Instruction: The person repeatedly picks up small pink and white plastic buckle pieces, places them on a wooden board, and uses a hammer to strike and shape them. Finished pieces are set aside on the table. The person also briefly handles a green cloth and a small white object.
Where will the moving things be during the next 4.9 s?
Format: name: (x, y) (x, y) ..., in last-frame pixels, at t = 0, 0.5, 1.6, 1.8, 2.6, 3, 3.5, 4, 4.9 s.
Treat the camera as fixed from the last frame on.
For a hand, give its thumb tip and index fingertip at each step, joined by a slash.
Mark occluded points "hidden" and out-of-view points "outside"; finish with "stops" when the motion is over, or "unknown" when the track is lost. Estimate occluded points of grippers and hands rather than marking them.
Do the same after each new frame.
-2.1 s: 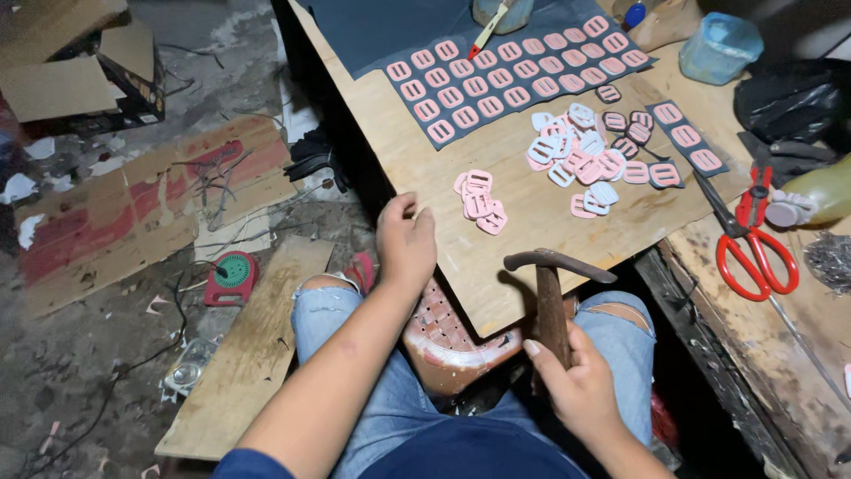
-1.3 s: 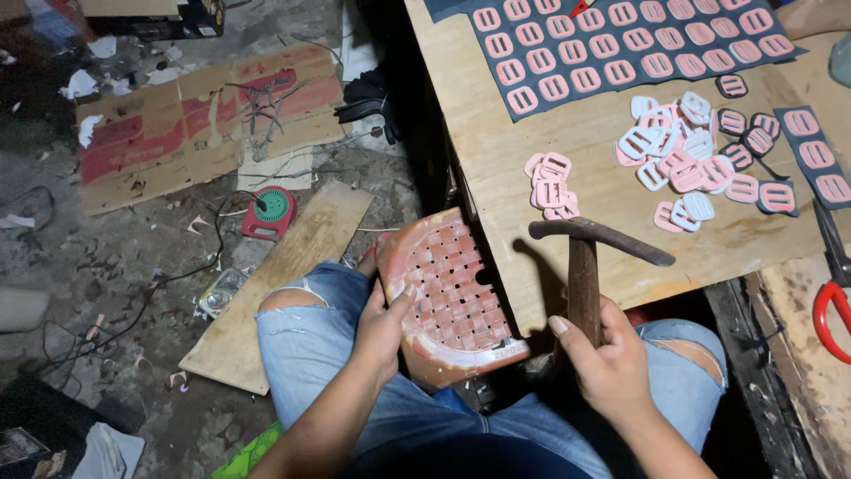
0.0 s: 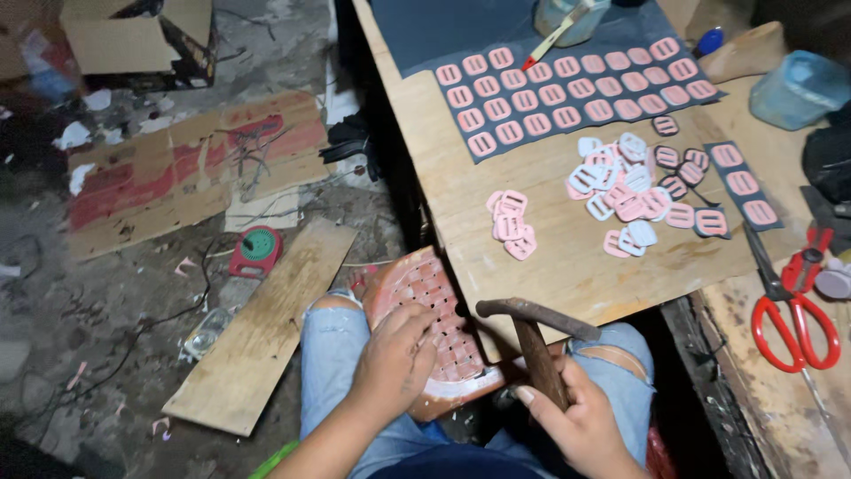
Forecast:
wooden-handled hammer: (539, 359) (602, 350) (398, 308) (396, 309) (402, 311) (403, 307) (396, 305) (397, 309) (413, 322)
left hand: (434, 340)/(435, 314) (587, 178)/(594, 152) (361, 279)/(359, 271) (357, 293)/(356, 288) (363, 288)/(358, 282) (362, 289)/(354, 280) (357, 288)/(348, 280) (360, 292)/(359, 287) (362, 287)/(361, 288)
right hand: (525, 397)/(528, 366) (584, 381)/(582, 363) (398, 342)/(409, 302) (398, 341)/(406, 305) (395, 339)/(414, 325) (402, 339)/(423, 330) (394, 334)/(413, 323) (394, 342)/(412, 332) (410, 356)/(427, 351)

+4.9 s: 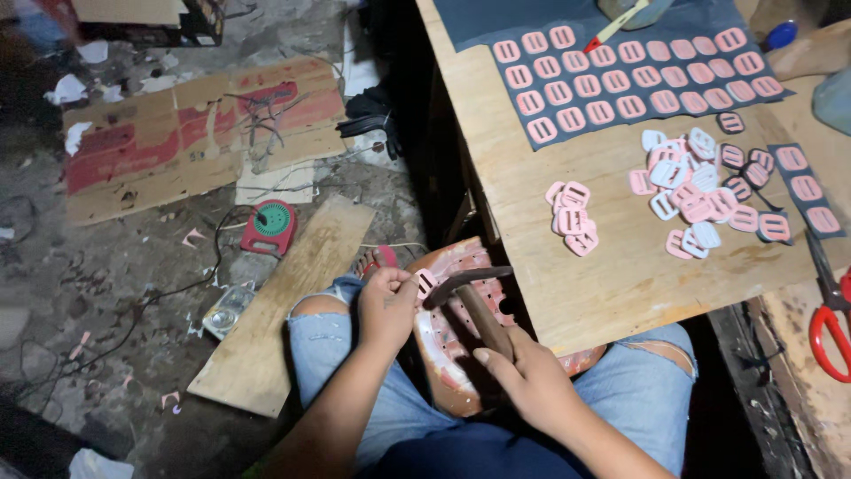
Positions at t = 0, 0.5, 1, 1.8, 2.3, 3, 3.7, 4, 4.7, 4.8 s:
wooden-handled hammer: (483, 317) (653, 336) (648, 345) (608, 305) (493, 334) (484, 335) (456, 317) (451, 321) (450, 315) (455, 314)
pink plastic buckle: hidden hidden hidden (546, 338) (466, 376) (416, 319) (413, 287) (416, 283) (407, 288) (406, 286)
left hand: (419, 276)/(417, 276) (606, 195)/(610, 185) (685, 171)/(686, 160) (546, 355)/(553, 334) (477, 383)/(473, 375) (409, 322)/(411, 308) (408, 289)/(407, 279) (408, 284)/(410, 277) (412, 288)/(413, 283) (411, 286)/(409, 285)
right hand: (483, 352)/(495, 347) (619, 356)/(612, 349) (614, 361)/(615, 352) (563, 348)/(581, 317) (479, 387)/(479, 355) (483, 378)/(488, 347) (461, 346)/(463, 302) stops

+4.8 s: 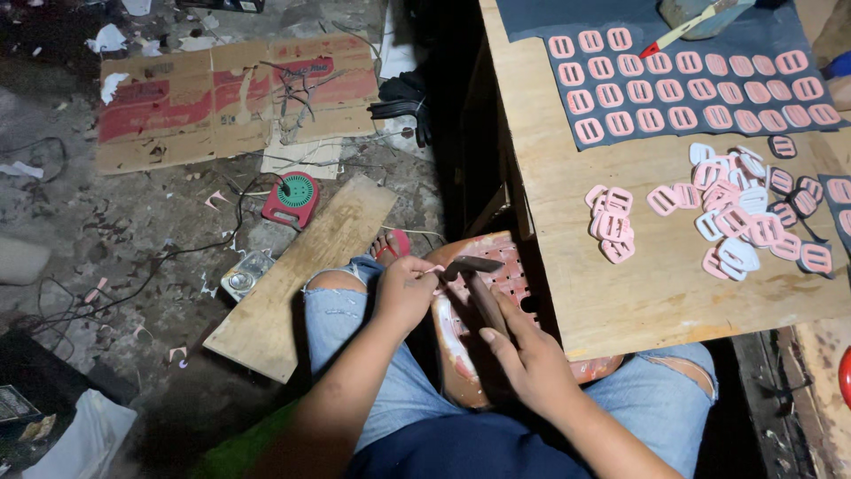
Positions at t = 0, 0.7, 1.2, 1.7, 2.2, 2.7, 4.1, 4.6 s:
wooden-handled hammer: (485, 303) (481, 298) (481, 310) (528, 297) (696, 341) (682, 348) (484, 289) (484, 296)
pink plastic buckle: (433, 271) (439, 289) (434, 274) (451, 274) (629, 201) hidden hidden hidden
pink plastic buckle: (662, 200) (662, 200) (662, 200) (662, 200) (662, 200) (647, 214) (434, 271) (445, 278)
left hand: (439, 272)/(435, 270) (437, 278)/(438, 274) (430, 275)/(429, 281) (442, 272)/(441, 271) (623, 195)/(631, 189) (652, 203)/(651, 195) (433, 267)/(430, 262) (438, 276)/(437, 269)
right hand: (487, 335)/(496, 292) (484, 326)/(500, 322) (478, 332)/(500, 325) (518, 328)/(531, 329) (669, 352)/(655, 356) (658, 357)/(648, 356) (476, 316)/(500, 312) (479, 319)/(501, 315)

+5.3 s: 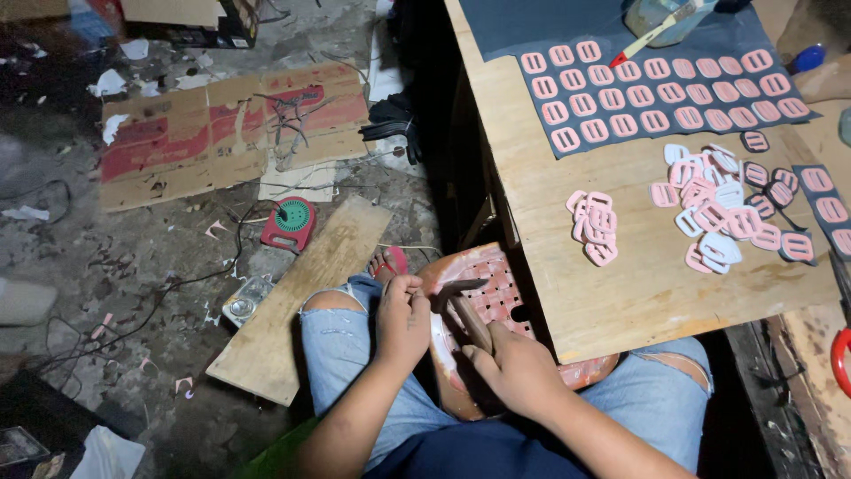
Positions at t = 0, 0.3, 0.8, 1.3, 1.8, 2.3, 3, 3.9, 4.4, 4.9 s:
wooden-handled hammer: (471, 321) (597, 327) (699, 359) (691, 345) (692, 345) (682, 358) (544, 345) (562, 354) (664, 355) (739, 396)
wooden board: (300, 299) (300, 299) (300, 299) (300, 299) (300, 299) (300, 299) (300, 299) (300, 295) (135, 308) (289, 308)
pink plastic buckle: (468, 306) (480, 314) (489, 306) hidden hidden hidden hidden hidden hidden hidden
pink plastic buckle: (664, 194) (664, 194) (664, 194) (664, 194) (669, 217) (487, 380) (492, 363) (511, 367) (595, 352) (836, 459)
left hand: (422, 290)/(420, 280) (453, 311)/(456, 301) (492, 305)/(492, 293) (646, 214)/(645, 207) (675, 217)/(675, 210) (481, 379)/(496, 372) (477, 407)/(482, 407) (265, 341)/(264, 346) (21, 378)/(27, 369) (4, 406)/(43, 360)
right hand: (470, 349)/(490, 343) (576, 347)/(581, 347) (672, 369)/(672, 367) (670, 355)/(665, 354) (674, 352)/(668, 350) (656, 368)/(662, 370) (507, 376)/(514, 364) (522, 380)/(529, 375) (608, 372)/(610, 370) (799, 463)/(819, 441)

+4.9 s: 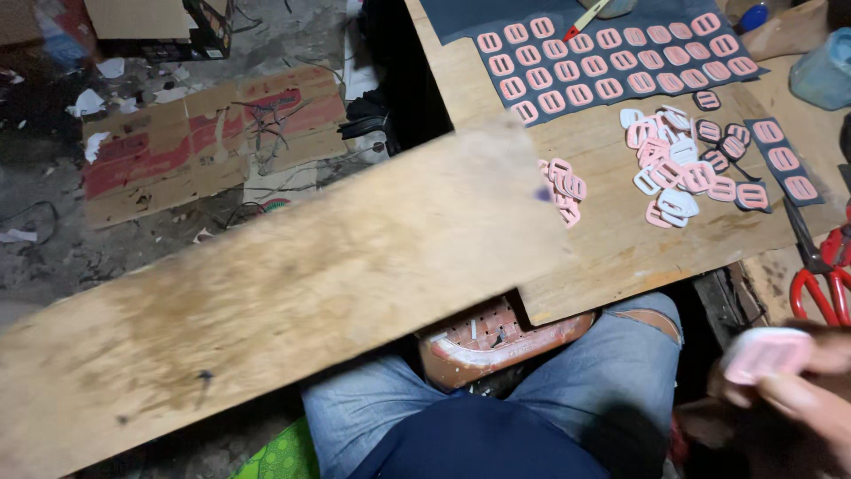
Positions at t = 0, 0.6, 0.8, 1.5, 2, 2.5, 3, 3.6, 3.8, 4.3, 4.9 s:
wooden-handled hammer: (688, 327) (798, 377) (836, 394) (501, 309) (449, 264) (456, 299) (450, 300) (449, 289) (455, 285) (466, 309) (441, 304)
wooden board: (273, 293) (516, 415) (515, 410) (548, 376) (543, 360) stops
pink plastic buckle: (769, 357) (787, 449) (705, 417) (472, 328) (431, 291) stops
left hand: outside/(31, 345) (316, 312)/(333, 311) (329, 303)/(337, 313) (385, 277)/(360, 256) (435, 305)/(427, 283) (436, 309)/(426, 285) (431, 313)/(423, 300) (434, 314)/(429, 313) (434, 310)/(433, 304) (428, 316)/(422, 287) (424, 319)/(402, 285)
right hand: (735, 363)/(752, 341) (739, 443)/(745, 425) (715, 446)/(716, 428) (484, 338)/(495, 332) (448, 293)/(461, 282) (474, 333)/(478, 297) (469, 335)/(471, 296) (459, 321)/(460, 282) (468, 317)/(471, 271) (476, 337)/(478, 303) (460, 332)/(462, 295)

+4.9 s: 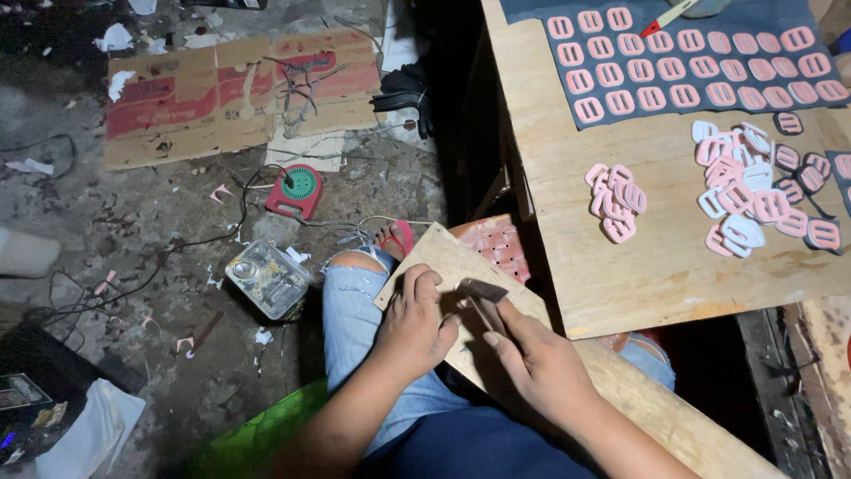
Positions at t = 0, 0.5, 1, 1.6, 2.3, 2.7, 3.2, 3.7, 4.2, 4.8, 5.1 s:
wooden-handled hammer: (491, 315) (522, 358) (528, 378) (528, 378) (528, 378) (528, 378) (520, 371) (511, 362) (503, 355) (534, 325) (531, 304)
pink plastic buckle: (470, 288) (472, 287) (475, 298) (604, 196) stops
pink and white plastic buckle: hidden hidden hidden hidden (499, 300) (495, 310) (480, 309) (486, 326) (470, 285) (476, 283) (468, 277)
left hand: (452, 318)/(435, 281) (462, 306)/(463, 275) (458, 301)/(463, 284) (457, 304)/(453, 271) (484, 307)/(494, 299) (482, 316)/(485, 309) (468, 313)/(471, 307) (464, 335)/(468, 324) (459, 288)/(460, 268) (474, 308)/(468, 267) (468, 294)/(462, 264)
right hand: (492, 340)/(498, 300) (515, 373)/(515, 333) (480, 319)/(488, 288) (711, 222)/(739, 215) (507, 303)/(500, 285) (496, 318)/(493, 298) (504, 318)/(485, 320) (479, 335)/(467, 320) (491, 400)/(483, 374) (520, 351)/(541, 316) (526, 348)/(542, 296)

